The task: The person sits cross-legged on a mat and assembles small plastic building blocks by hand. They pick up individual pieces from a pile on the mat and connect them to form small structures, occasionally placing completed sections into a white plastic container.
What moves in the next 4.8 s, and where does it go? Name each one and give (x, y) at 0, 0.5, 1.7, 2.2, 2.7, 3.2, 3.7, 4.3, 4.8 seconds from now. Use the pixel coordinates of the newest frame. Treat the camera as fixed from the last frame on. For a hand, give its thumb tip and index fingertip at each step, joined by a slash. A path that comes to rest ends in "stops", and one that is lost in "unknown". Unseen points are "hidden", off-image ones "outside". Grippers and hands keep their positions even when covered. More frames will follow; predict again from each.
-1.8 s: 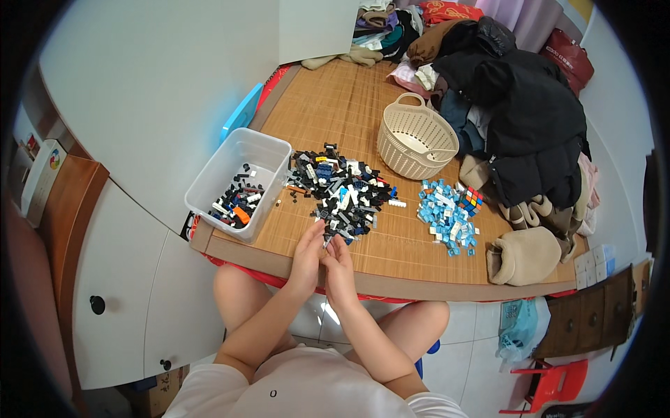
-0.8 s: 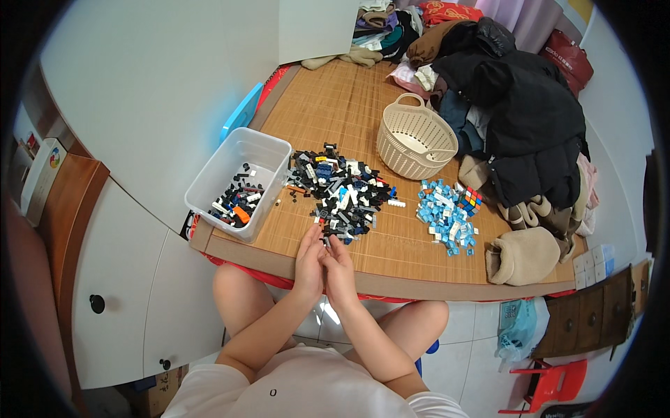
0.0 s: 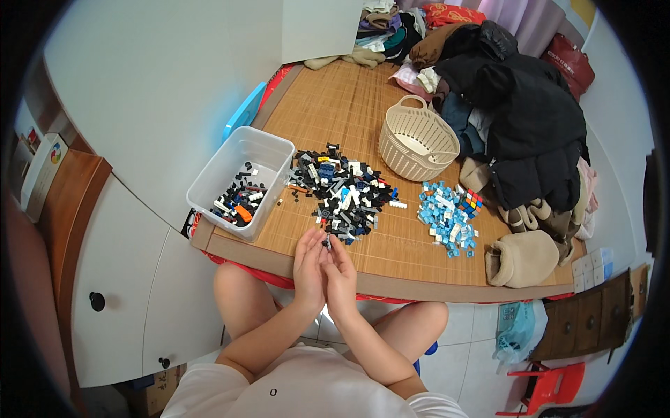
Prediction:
small bunch of black and grey blocks: (327, 243) (297, 219) hidden hidden hidden hidden hidden hidden hidden
left hand: (316, 245)/(315, 229) (280, 228)/(281, 202) (246, 222)/(248, 195) (309, 251)/(307, 236) (331, 247)/(329, 232) (342, 247)/(342, 234) (339, 245)/(337, 230) unknown
right hand: (324, 261)/(331, 238) (298, 246)/(305, 211) (255, 231)/(263, 201) (346, 263)/(360, 241) (345, 257)/(356, 237) (343, 257)/(352, 237) (347, 260)/(354, 240) (340, 259)/(348, 244) (342, 256)/(347, 238)

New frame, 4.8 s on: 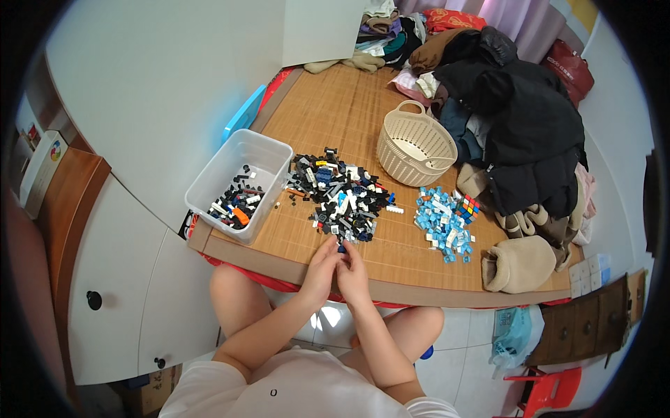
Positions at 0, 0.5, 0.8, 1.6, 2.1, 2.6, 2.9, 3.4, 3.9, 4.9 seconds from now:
small bunch of blue and grey blocks: (341, 249) (338, 251) (338, 251) (270, 213) hidden hidden hidden hidden hidden hidden
left hand: (337, 253)/(334, 239) (333, 256)/(332, 239) (331, 255)/(331, 237) (260, 229)/(259, 201) (223, 221)/(222, 195) (280, 243)/(276, 212) (319, 250)/(319, 234) (333, 247)/(334, 233) (333, 250)/(332, 233) (329, 253)/(329, 237)
right hand: (339, 260)/(344, 243) (335, 264)/(340, 244) (335, 264)/(343, 243) (276, 239)/(278, 206) (240, 229)/(243, 197) (289, 243)/(293, 214) (353, 262)/(360, 243) (343, 254)/(351, 236) (336, 258)/(346, 240) (334, 260)/(340, 241)

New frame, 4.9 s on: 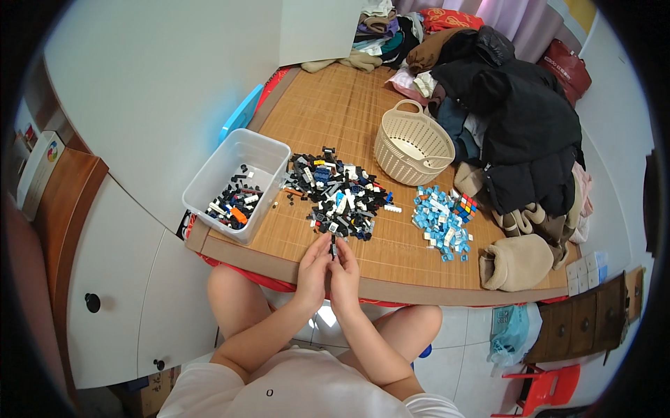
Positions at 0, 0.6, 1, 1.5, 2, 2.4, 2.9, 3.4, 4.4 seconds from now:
long black and grey blocks: (333, 249) (335, 248) (318, 231) (251, 197) hidden hidden hidden hidden hidden
left hand: (327, 252)/(327, 236) (328, 257)/(328, 236) (309, 242)/(310, 220) (238, 218)/(239, 189) (219, 226)/(216, 198) (266, 239)/(267, 209) (310, 239)/(306, 222) (324, 239)/(323, 222) (328, 261)/(330, 245)
right hand: (332, 260)/(338, 240) (334, 262)/(341, 240) (319, 248)/(326, 222) (258, 223)/(260, 189) (238, 228)/(242, 193) (278, 234)/(285, 206) (364, 253)/(378, 235) (331, 250)/(343, 230) (328, 267)/(338, 244)

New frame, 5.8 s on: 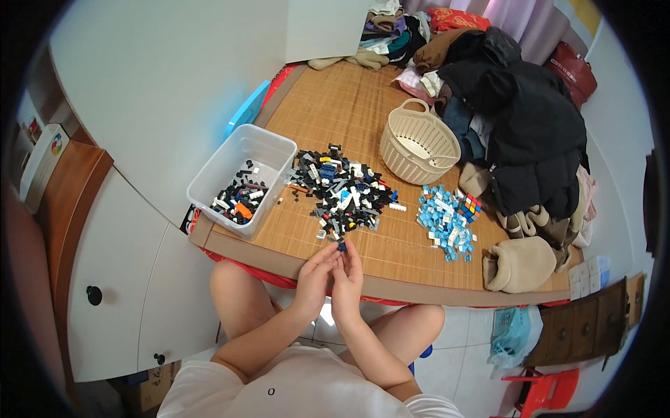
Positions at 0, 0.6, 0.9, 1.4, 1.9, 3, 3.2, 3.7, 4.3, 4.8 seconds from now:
dark blue and black blocks: (341, 247) (306, 211) (265, 192) (238, 199) hidden hidden hidden hidden hidden hidden
small bunch of white and black blocks: (321, 235) (321, 235) (321, 235) (321, 235) (321, 235) (321, 235) (332, 243) stops
left hand: (332, 262)/(336, 246) (293, 229)/(299, 210) (254, 218)/(258, 195) (228, 228)/(230, 201) (239, 238)/(236, 207) (328, 248)/(329, 229) (330, 254)/(333, 236) (328, 250)/(331, 237) (326, 253)/(329, 241) (322, 254)/(327, 241)
right hand: (336, 264)/(347, 242) (301, 233)/(311, 205) (266, 216)/(269, 185) (240, 222)/(243, 192) (246, 225)/(250, 192) (335, 264)/(349, 243) (330, 262)/(344, 239) stops

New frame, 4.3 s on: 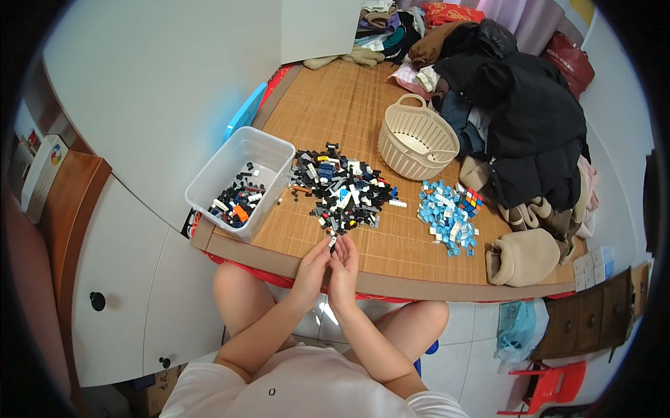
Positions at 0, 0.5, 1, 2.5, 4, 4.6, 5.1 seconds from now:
small bunch of white and black blocks: (332, 242) (330, 242) (278, 212) hidden hidden hidden hidden
left hand: (327, 252)/(330, 240) (322, 253)/(327, 240) (263, 237)/(273, 211) (317, 247)/(317, 231) (331, 244)/(331, 231) (332, 242)/(333, 230) (334, 250)/(334, 236)
right hand: (332, 258)/(345, 235) (333, 260)/(344, 235) (284, 237)/(291, 201) (340, 256)/(351, 234) (339, 241)/(345, 225) (337, 244)/(343, 226) (338, 251)/(344, 230)

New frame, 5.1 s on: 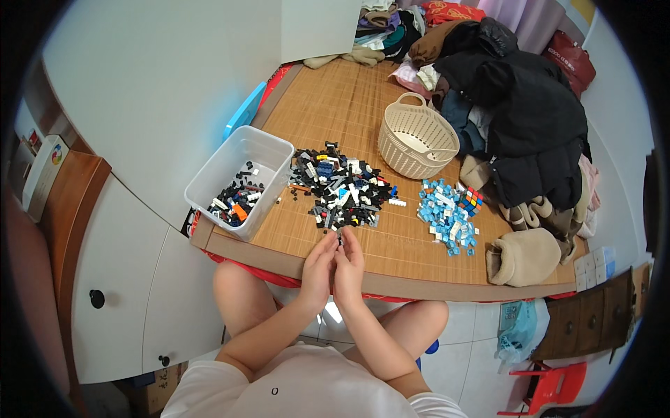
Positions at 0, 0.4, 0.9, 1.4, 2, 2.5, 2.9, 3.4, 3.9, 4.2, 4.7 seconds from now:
small dark grey blocks: (340, 239) (338, 236) (269, 209) (232, 202) hidden hidden hidden hidden hidden hidden hidden
grey strip and black blocks: hidden hidden hidden hidden hidden hidden (330, 223) (334, 230) (334, 234) (335, 239) (339, 240)
left hand: (333, 249)/(334, 235) (329, 249)/(330, 233) (259, 236)/(261, 207) (228, 230)/(225, 202) (263, 236)/(263, 206) (307, 227)/(305, 212) (317, 233)/(315, 215) (328, 239)/(330, 222) (328, 243)/(328, 224) (328, 247)/(329, 227) (332, 247)/(332, 230)
right hand: (337, 250)/(344, 229) (336, 249)/(344, 226) (272, 232)/(277, 196) (236, 224)/(241, 189) (271, 231)/(276, 200) (341, 252)/(355, 232) (332, 245)/(346, 226) (330, 247)/(342, 225) (331, 251)/(345, 229) (333, 254)/(349, 233) (336, 256)/(353, 236)

